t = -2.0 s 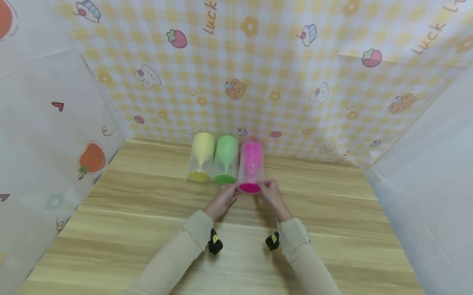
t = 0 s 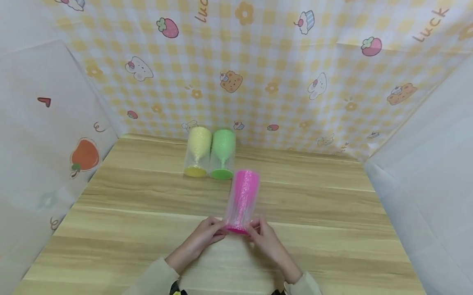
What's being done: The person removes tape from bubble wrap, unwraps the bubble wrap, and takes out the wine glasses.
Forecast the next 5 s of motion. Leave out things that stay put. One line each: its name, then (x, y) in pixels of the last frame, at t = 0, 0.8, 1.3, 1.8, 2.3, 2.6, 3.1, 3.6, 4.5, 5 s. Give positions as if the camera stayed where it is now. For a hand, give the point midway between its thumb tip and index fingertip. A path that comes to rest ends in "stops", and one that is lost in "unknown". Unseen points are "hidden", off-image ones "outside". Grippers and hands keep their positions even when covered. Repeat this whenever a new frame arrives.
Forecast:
pink plastic wine glass: (244, 197) (229, 217) (227, 218) (230, 221) (235, 225) (241, 225) (244, 225) (239, 226) stops
clear bubble wrap sheet: (242, 202) (228, 223) (227, 224) (229, 228) (234, 232) (241, 232) (245, 232) (240, 233) stops
left hand: (222, 226) (208, 247) (207, 210) (215, 212) (226, 220) (233, 217) (228, 209) (229, 212) (242, 213) (241, 213)
right hand: (244, 228) (245, 242) (231, 206) (238, 212) (243, 218) (252, 216) (256, 212) (248, 218) (241, 216) (237, 218)

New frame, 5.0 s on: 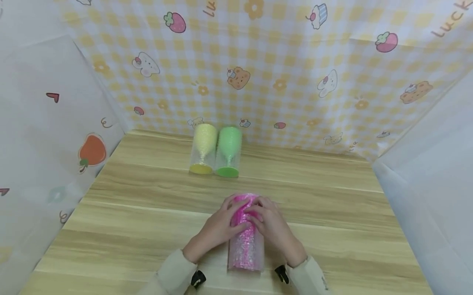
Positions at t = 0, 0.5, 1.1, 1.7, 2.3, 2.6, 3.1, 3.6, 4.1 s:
right hand: (243, 217) (244, 218) (245, 219) (247, 219) (250, 217) (257, 216) (272, 223) (275, 219) (270, 213)

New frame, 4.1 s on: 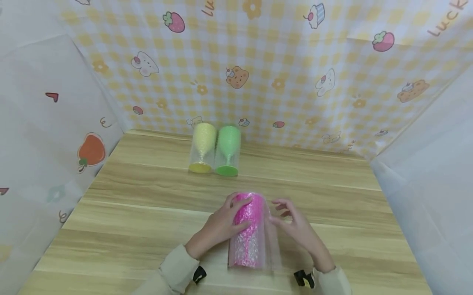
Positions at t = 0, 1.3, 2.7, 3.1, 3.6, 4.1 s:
clear bubble wrap sheet: (252, 232) (253, 232) (254, 234) (254, 234) (258, 242) (260, 241)
left hand: (248, 212) (247, 212) (247, 212) (246, 213) (262, 219) (264, 226)
right hand: (269, 211) (275, 202) (259, 214) (255, 215) (256, 214) (258, 223)

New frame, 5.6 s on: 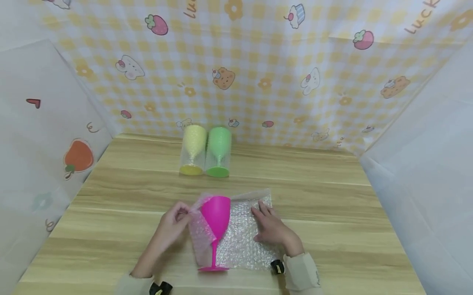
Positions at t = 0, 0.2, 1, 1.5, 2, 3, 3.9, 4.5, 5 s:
pink plastic wine glass: (216, 226) (211, 227) (201, 228) (198, 228) (194, 225) (199, 226) (191, 234) (197, 234) (202, 234)
clear bubble wrap sheet: (231, 232) (229, 232) (223, 233) (220, 232) (218, 230) (219, 224) (218, 230) stops
left hand: (190, 215) (179, 218) (180, 211) (178, 211) (178, 210) (180, 211) (177, 223) (183, 234) (201, 264)

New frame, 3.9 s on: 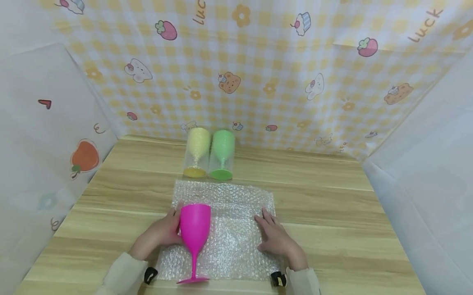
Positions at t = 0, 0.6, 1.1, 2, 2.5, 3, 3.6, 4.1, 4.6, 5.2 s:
pink plastic wine glass: (195, 235) (201, 235) (206, 235) (210, 226) (162, 190) (140, 190) (145, 186) (148, 179) (148, 165) (147, 164)
left hand: (181, 224) (187, 235) (204, 264) (210, 256) (176, 210) (149, 200) (152, 208) (155, 212) (155, 198) (166, 208)

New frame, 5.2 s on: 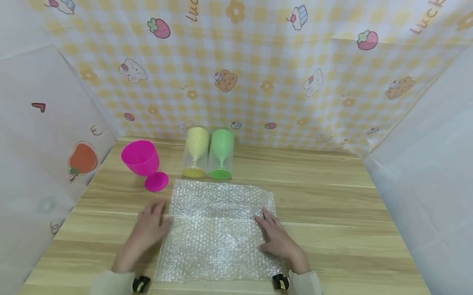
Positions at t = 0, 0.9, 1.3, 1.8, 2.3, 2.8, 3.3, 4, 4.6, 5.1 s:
clear bubble wrap sheet: (222, 232) (226, 232) (253, 236) (278, 229) (294, 213) (295, 209) (295, 209) (304, 193) (321, 189) (321, 191)
left hand: (164, 210) (204, 259) (227, 267) (254, 252) (266, 212) (270, 201) (271, 247) (282, 230) (304, 225) (302, 224)
right hand: (255, 232) (260, 237) (284, 251) (308, 258) (305, 249) (299, 251) (300, 250) (309, 232) (330, 226) (331, 227)

